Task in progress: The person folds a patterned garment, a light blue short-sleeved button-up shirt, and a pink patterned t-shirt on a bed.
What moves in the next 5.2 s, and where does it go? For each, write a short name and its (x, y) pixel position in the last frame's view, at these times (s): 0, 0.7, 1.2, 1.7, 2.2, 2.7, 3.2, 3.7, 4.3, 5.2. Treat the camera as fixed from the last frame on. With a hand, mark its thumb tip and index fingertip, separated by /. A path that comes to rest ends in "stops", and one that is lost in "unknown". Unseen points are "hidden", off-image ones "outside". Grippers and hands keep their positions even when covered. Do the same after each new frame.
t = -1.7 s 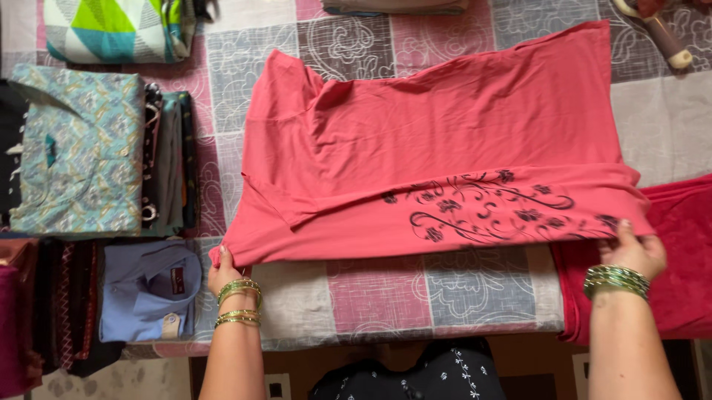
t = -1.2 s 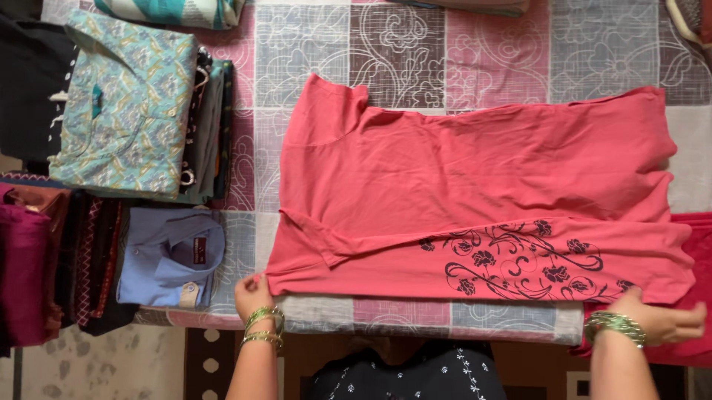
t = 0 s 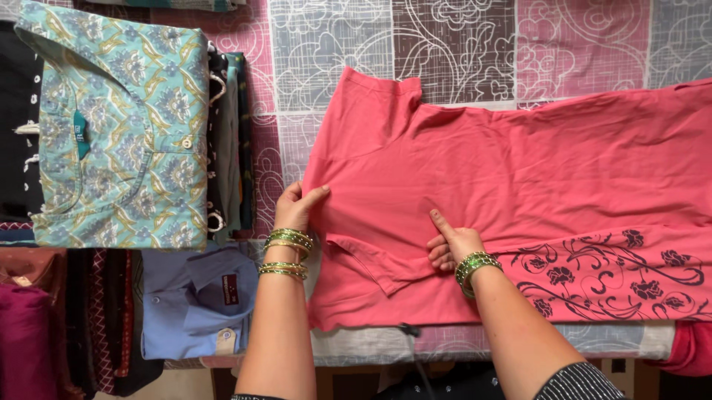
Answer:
pink patterned t-shirt: (528, 217) (532, 222) (532, 225) (519, 234) (516, 237) (521, 229) (540, 231) (516, 220) (507, 215) (567, 192)
left hand: (326, 187)/(322, 187) (308, 171)/(298, 173) (303, 295)/(290, 292) (290, 300)/(287, 306) (290, 302)/(287, 309) (288, 301)/(285, 307) (293, 302)/(284, 306) (495, 265)/(490, 249) (493, 248)/(483, 234) outside
right hand: (434, 211)/(433, 244) (434, 218)/(434, 251) (427, 232)/(419, 256) (407, 255)/(405, 248) (365, 355)/(334, 326) (387, 339)/(364, 303) (592, 273)/(602, 240) (694, 258)/(703, 233) outside outside

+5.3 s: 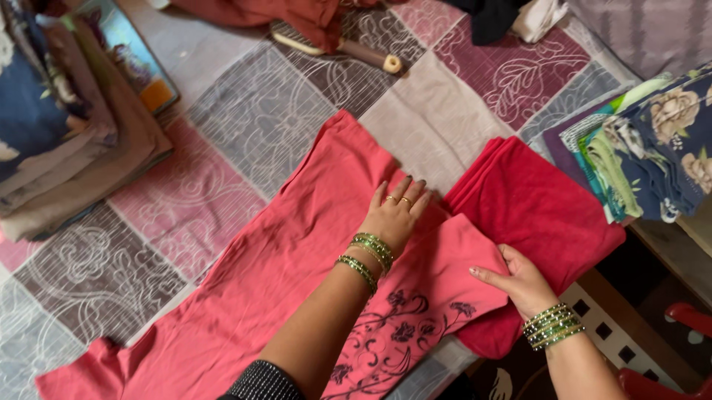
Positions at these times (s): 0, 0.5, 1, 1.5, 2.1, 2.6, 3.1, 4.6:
pink patterned t-shirt: (284, 306) (288, 305) (300, 297) (280, 290) (286, 334) (286, 326) (297, 355) (312, 358)
left hand: (408, 219)/(424, 187) (387, 222)/(394, 208) (384, 181)/(389, 176) (252, 225)/(243, 215) (208, 295)/(205, 292) (180, 333)/(175, 334) outside (299, 345)/(256, 332)
right hand: (475, 272)/(473, 252) (478, 279)/(479, 268) (480, 261)/(488, 255) (404, 200)/(405, 187) (330, 152)/(325, 140) (343, 133)/(334, 132) (449, 232)/(440, 225) (402, 249)/(396, 208)

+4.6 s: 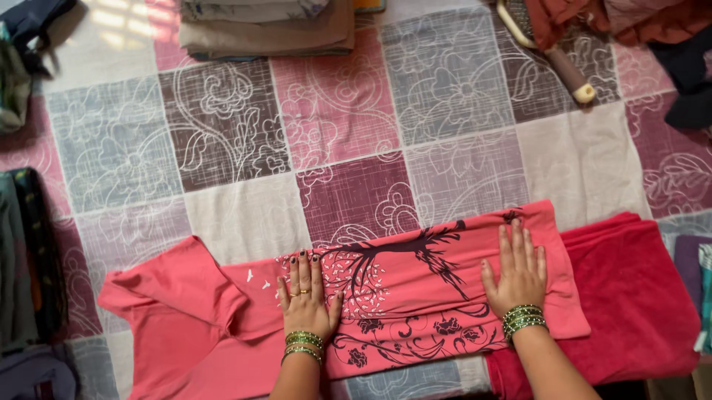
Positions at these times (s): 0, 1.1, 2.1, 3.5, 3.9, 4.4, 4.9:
pink patterned t-shirt: (350, 306) (328, 329) (290, 340) (331, 320) (334, 319) (333, 325) (342, 324)
left hand: (339, 288)/(310, 255) (282, 301)/(263, 274) (109, 305)/(113, 303) (108, 284)/(113, 292) (109, 281)/(115, 284) (138, 368)/(136, 369) (145, 383)/(129, 373)
right hand: (484, 261)/(503, 223) (354, 297)/(364, 270) outside/(174, 395) (224, 355)/(236, 360) (235, 355)/(242, 372) (238, 349)/(244, 366) (243, 354)/(245, 365)

